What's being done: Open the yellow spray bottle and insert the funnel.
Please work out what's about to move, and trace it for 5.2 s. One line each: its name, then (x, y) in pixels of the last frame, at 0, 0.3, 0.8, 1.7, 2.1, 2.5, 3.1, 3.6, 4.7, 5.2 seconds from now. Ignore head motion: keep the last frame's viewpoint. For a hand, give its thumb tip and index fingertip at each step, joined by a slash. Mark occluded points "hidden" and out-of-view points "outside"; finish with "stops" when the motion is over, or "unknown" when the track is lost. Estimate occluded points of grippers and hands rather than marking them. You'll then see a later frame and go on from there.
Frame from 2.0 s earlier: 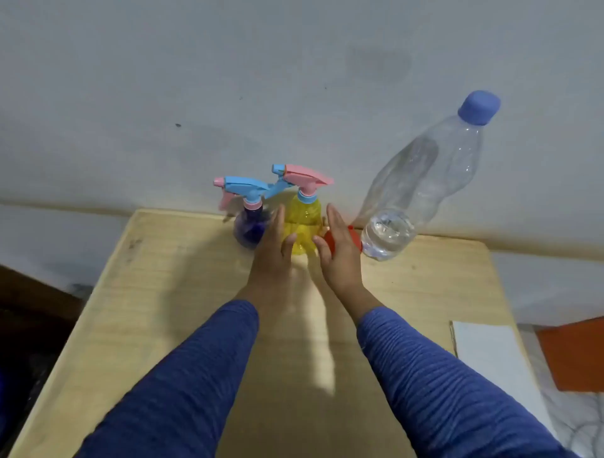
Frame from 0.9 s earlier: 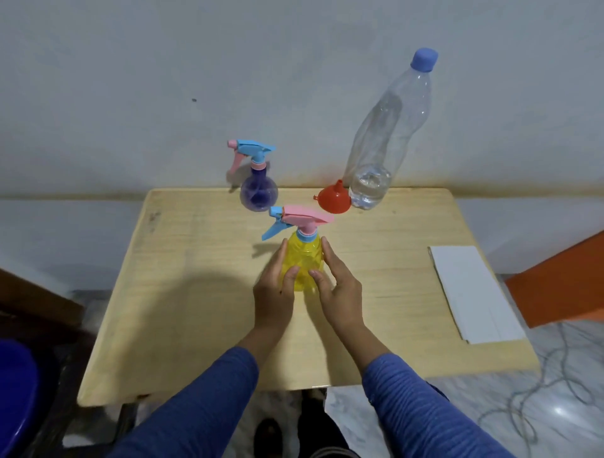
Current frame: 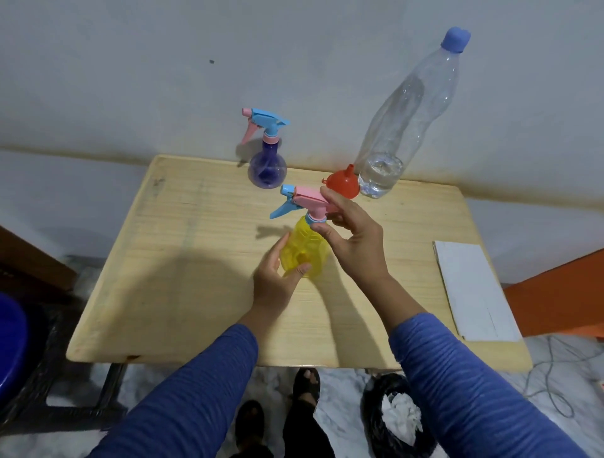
pink spray head with blue trigger and tube: (310, 201) (315, 200) (320, 200) (334, 205) (335, 203) (320, 177) (275, 58) (330, 208) (333, 216) (333, 216)
red funnel: (343, 183) (343, 183) (343, 183) (343, 183) (343, 183) (343, 183) (343, 183) (343, 183) (332, 185) (329, 181)
right hand: (313, 224)/(324, 188) (314, 222)/(324, 192) (315, 230)/(326, 172) (325, 224)/(315, 165) (330, 224)/(308, 186) (320, 201)/(308, 155) (286, 91)/(281, 48) (332, 223)/(335, 197) (331, 191)/(344, 163) (329, 191)/(336, 163)

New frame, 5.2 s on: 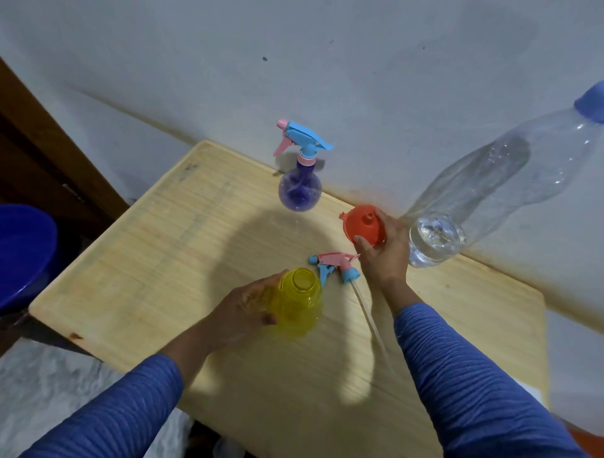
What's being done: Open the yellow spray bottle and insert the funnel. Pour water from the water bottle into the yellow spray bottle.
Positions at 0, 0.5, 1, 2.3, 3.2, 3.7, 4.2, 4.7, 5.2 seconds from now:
red funnel: (363, 226) (368, 238) (336, 251) (308, 275) stops
clear plastic water bottle: (504, 181) (504, 181) (504, 181) (504, 181) (504, 181) (504, 181) (518, 208) (520, 409) (537, 455)
blue bottle cap: (593, 102) (593, 102) (593, 102) (593, 102) (593, 102) (593, 102) outside outside outside
left hand: (288, 322)/(290, 277) (284, 328)/(292, 287) (275, 338)/(286, 279) (273, 315)/(276, 266) (387, 149)/(397, 97) (546, 163)/(577, 69) (569, 195)/(595, 112) (603, 382)/outside outside
right hand: (355, 238)/(377, 208) (370, 243)/(395, 204) (353, 263)/(364, 215) (351, 281)/(352, 248) (550, 239)/outside (588, 121)/outside (602, 140)/outside outside outside

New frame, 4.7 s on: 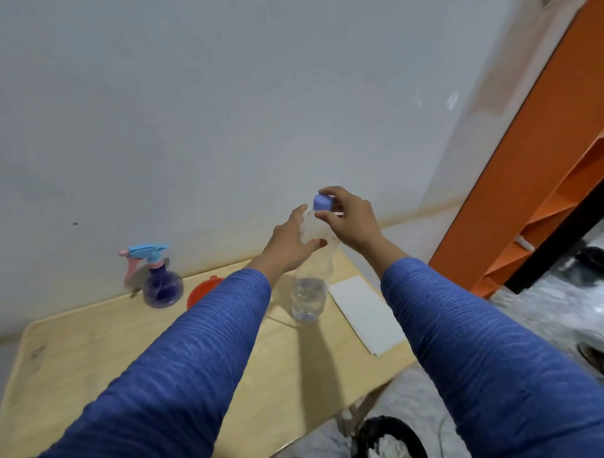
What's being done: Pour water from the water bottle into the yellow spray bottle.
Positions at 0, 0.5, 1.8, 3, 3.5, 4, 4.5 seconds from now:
clear plastic water bottle: (314, 263) (324, 271) (335, 266) (335, 262) (311, 270) (316, 284) (323, 283)
blue bottle cap: (323, 203) (334, 209) (339, 190) hidden (354, 310) stops
left hand: (326, 240)/(305, 204) (342, 246)/(317, 219) (340, 246)/(315, 214) (340, 250)/(307, 222) (264, 345)/(230, 341) (241, 323)/(197, 321) (241, 323)/(201, 320)
right hand: (318, 213)/(320, 195) (320, 212)/(327, 200) (337, 198)/(326, 178) (324, 280)/(349, 223) (292, 278)/(303, 217) (295, 297)/(262, 237) (302, 300)/(251, 255)

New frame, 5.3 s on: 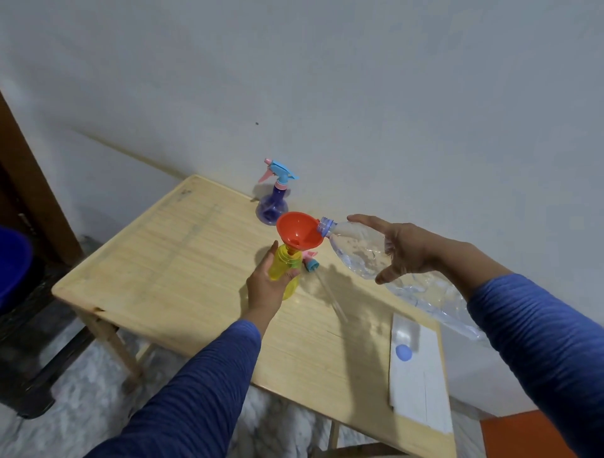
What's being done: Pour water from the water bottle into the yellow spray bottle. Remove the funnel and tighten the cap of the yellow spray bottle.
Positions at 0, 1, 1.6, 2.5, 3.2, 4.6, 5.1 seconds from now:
yellow spray bottle body: (284, 272) (285, 272) (285, 272) (286, 274) (287, 274) (271, 262) (271, 259)
red funnel: (299, 231) (299, 231) (299, 231) (299, 231) (299, 231) (302, 221) (314, 216)
clear plastic water bottle: (401, 274) (404, 275) (404, 270) (398, 277) (410, 263) (422, 264) (422, 264)
left hand: (300, 267)/(275, 241) (300, 266)/(274, 241) (299, 265)/(274, 240) (300, 266)/(277, 242) (296, 272)/(274, 247) (283, 267)/(283, 241) (283, 269)/(286, 238)
right hand: (376, 281)/(349, 215) (381, 286)/(349, 220) (383, 281)/(350, 217) (373, 268)/(396, 202) (396, 253)/(469, 233) (298, 242)/(311, 232) (318, 234)/(327, 227)

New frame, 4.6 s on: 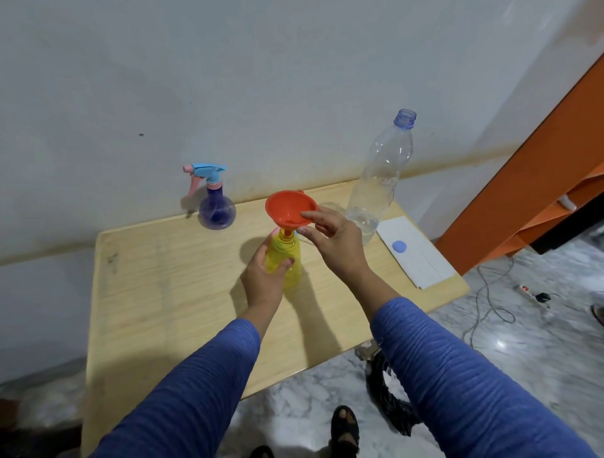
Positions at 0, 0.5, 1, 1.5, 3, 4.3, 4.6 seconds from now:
pink spray head with blue trigger and tube: (291, 231) (291, 231) (291, 231) (291, 231) (317, 115) (278, 215) (278, 213)
red funnel: (291, 210) (299, 198) (296, 186) (294, 203) stops
right hand: (299, 229)/(302, 212) (310, 210)/(311, 199) (304, 188)/(303, 185) (300, 201)/(304, 193) (318, 144)/(326, 103) (276, 238)/(278, 198) (283, 233)/(281, 192)

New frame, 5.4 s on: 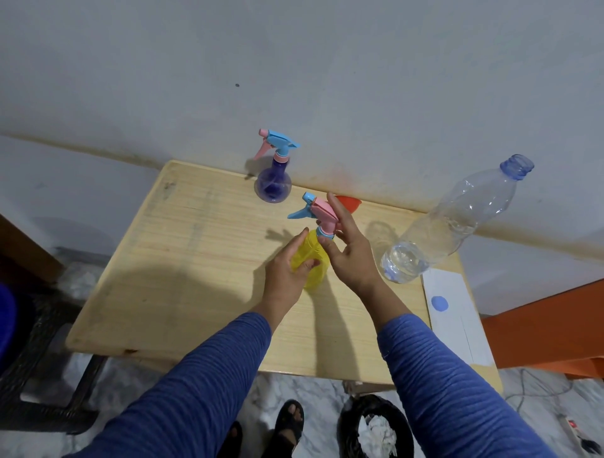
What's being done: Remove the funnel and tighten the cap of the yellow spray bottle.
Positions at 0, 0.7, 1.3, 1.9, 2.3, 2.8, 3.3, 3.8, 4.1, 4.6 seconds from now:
yellow spray bottle body: (311, 262) (313, 261) (312, 262) (312, 262) (312, 261) (312, 261) (310, 261) (324, 275) (338, 287) (348, 287)
pink spray head with blue trigger and tube: (323, 212) (324, 212) (325, 216) (325, 214) (324, 214) (325, 215) (324, 214) (327, 197) (321, 213) (317, 224)
left hand: (315, 261)/(306, 228) (316, 260)/(306, 228) (315, 260)/(306, 228) (317, 260)/(307, 227) (317, 260)/(307, 227) (313, 264)/(306, 228) (312, 262)/(304, 226) (242, 278)/(213, 266) (249, 283)/(212, 270) (250, 283)/(213, 271)
right hand: (319, 237)/(330, 194) (319, 235)/(333, 194) (315, 235)/(344, 189) (320, 235)/(335, 195) (321, 235)/(331, 199) (324, 262)/(353, 227) (310, 235)/(345, 188) (304, 207)/(300, 207) (305, 220)/(292, 193) (303, 224)/(288, 219)

